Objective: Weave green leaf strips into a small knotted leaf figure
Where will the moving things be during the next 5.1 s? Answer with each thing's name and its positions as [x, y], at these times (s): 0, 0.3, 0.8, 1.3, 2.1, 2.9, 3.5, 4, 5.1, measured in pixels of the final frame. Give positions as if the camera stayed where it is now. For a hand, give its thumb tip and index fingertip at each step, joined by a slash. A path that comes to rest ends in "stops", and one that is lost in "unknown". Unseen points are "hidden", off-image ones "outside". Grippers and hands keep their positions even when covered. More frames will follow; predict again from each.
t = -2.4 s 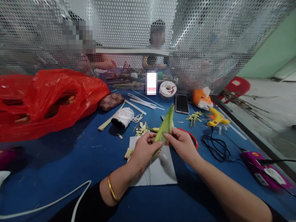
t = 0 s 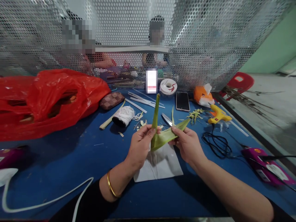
green leaf stalk: [155, 120] [148, 116] [122, 107] [114, 103] [106, 130] stops
broad green leaf: [168, 135] [169, 132] [174, 127] [174, 129] [149, 122] [153, 125] [154, 124] [154, 125] [153, 122]
left hand: [155, 128]/[159, 131] [150, 124]/[155, 127] [130, 113]/[133, 116] [115, 108]/[112, 99] [159, 137]/[157, 136] [159, 140]/[159, 139] [159, 144]/[158, 142] [162, 142]/[164, 138] [160, 141]/[159, 137]
right hand: [171, 126]/[172, 130] [174, 123]/[175, 127] [179, 118]/[182, 121] [178, 118]/[178, 121] [153, 146]/[161, 146] [158, 141]/[160, 142] [161, 144]/[163, 146] [159, 142]/[162, 144] [160, 141]/[161, 142]

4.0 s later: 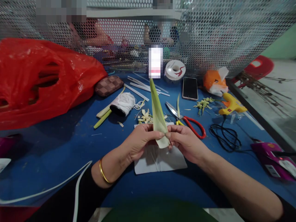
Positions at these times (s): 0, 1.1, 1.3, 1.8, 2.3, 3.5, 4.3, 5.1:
broad green leaf: [158, 116] [156, 111] [160, 110] [164, 114] [168, 118] [164, 136] [163, 133] [154, 140]
left hand: [167, 136]/[169, 130] [163, 133]/[163, 129] [161, 133]/[159, 133] [159, 137]/[158, 138] [159, 132]/[163, 132] [165, 130]/[165, 129] [163, 132]/[161, 132] [156, 127]/[155, 131]
right hand: [163, 136]/[167, 137] [165, 134]/[166, 135] [167, 133]/[167, 134] [163, 131]/[167, 133] [160, 134]/[162, 136] [166, 143]/[169, 149] [166, 131]/[169, 138] [164, 135]/[167, 143]

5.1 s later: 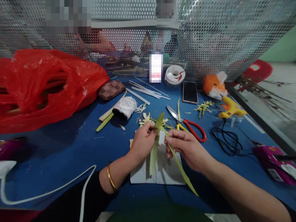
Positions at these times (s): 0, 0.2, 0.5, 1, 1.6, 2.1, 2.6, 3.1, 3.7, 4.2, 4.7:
broad green leaf: [155, 143] [154, 145] [154, 141] [155, 138] [164, 131] [163, 129] [163, 130] [162, 130] [161, 127] [161, 127] [158, 126]
long green leaf strip: [180, 165] [187, 169] [221, 159] [174, 147] [180, 156] stops
left hand: [157, 130]/[156, 134] [156, 130]/[156, 133] [156, 130]/[154, 132] [159, 129]/[155, 132] [171, 138]/[166, 136] [168, 134]/[164, 135] [168, 134]/[165, 137] [167, 133]/[165, 135] [164, 131]/[160, 135] [161, 131]/[160, 135] [160, 130]/[159, 134]
right hand: [165, 138]/[168, 146] [171, 143]/[174, 150] [210, 147]/[209, 154] [165, 136]/[168, 131] [162, 138]/[168, 140] [163, 138]/[167, 139] [164, 138]/[167, 140] [166, 136]/[167, 139] [161, 140]/[166, 143] [162, 141]/[166, 143] [161, 143]/[166, 143]

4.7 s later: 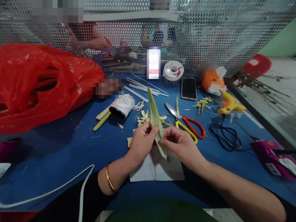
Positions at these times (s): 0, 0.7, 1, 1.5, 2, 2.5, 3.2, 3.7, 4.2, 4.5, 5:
broad green leaf: [156, 123] [159, 117] [157, 115] [156, 114] [156, 113] [156, 112] [163, 125] [158, 126] [147, 116] [148, 117] [159, 115]
long green leaf strip: hidden hidden hidden hidden hidden hidden [193, 141] [173, 135] [167, 133] [164, 132] [154, 119]
left hand: [159, 127]/[158, 132] [159, 130]/[156, 136] [158, 128]/[157, 134] [161, 128]/[160, 132] [159, 129]/[159, 133] [157, 127]/[157, 132] [155, 126]/[154, 133] [154, 127]/[153, 132] [152, 124]/[153, 128] [154, 124]/[153, 130] [168, 132]/[162, 134]
right hand: [160, 141]/[165, 140] [162, 138]/[165, 139] [161, 140]/[163, 138] [162, 137]/[164, 136] [163, 136]/[166, 140] [163, 138]/[165, 142] [206, 170]/[203, 167] unknown

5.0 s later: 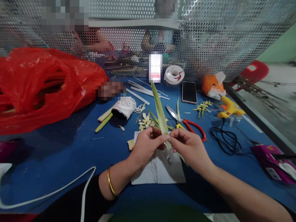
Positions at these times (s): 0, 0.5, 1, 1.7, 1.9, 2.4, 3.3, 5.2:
broad green leaf: [161, 117] [162, 116] [164, 116] [165, 116] [165, 115] [165, 111] [158, 123] [155, 126]
left hand: [169, 135]/[163, 136] [168, 135]/[164, 138] [169, 134]/[164, 139] [168, 134]/[165, 140] [168, 133]/[164, 138] [166, 133]/[163, 138] [164, 135]/[163, 136] [161, 129]/[157, 133]

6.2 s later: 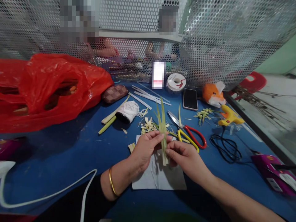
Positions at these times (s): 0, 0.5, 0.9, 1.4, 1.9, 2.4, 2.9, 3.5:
broad green leaf: [163, 134] [163, 136] [172, 147] [169, 153] [163, 159] [146, 149] [151, 152] [153, 149]
long green leaf strip: [166, 132] [166, 132] [166, 132] [166, 132] [166, 132] [166, 132] [169, 146] [166, 160]
left hand: [167, 135]/[168, 136] [168, 136]/[166, 140] [174, 151]/[175, 154] [179, 145]/[180, 156] [176, 143]/[178, 155] [153, 123]/[153, 126] [152, 125]/[153, 127] [152, 124]/[156, 126]
right hand: [165, 150]/[170, 156] [165, 153]/[168, 159] [178, 135]/[175, 136] [176, 138]/[175, 141] [176, 139]/[176, 144] [172, 136]/[170, 136] [166, 130]/[167, 135] [162, 139]/[165, 146]

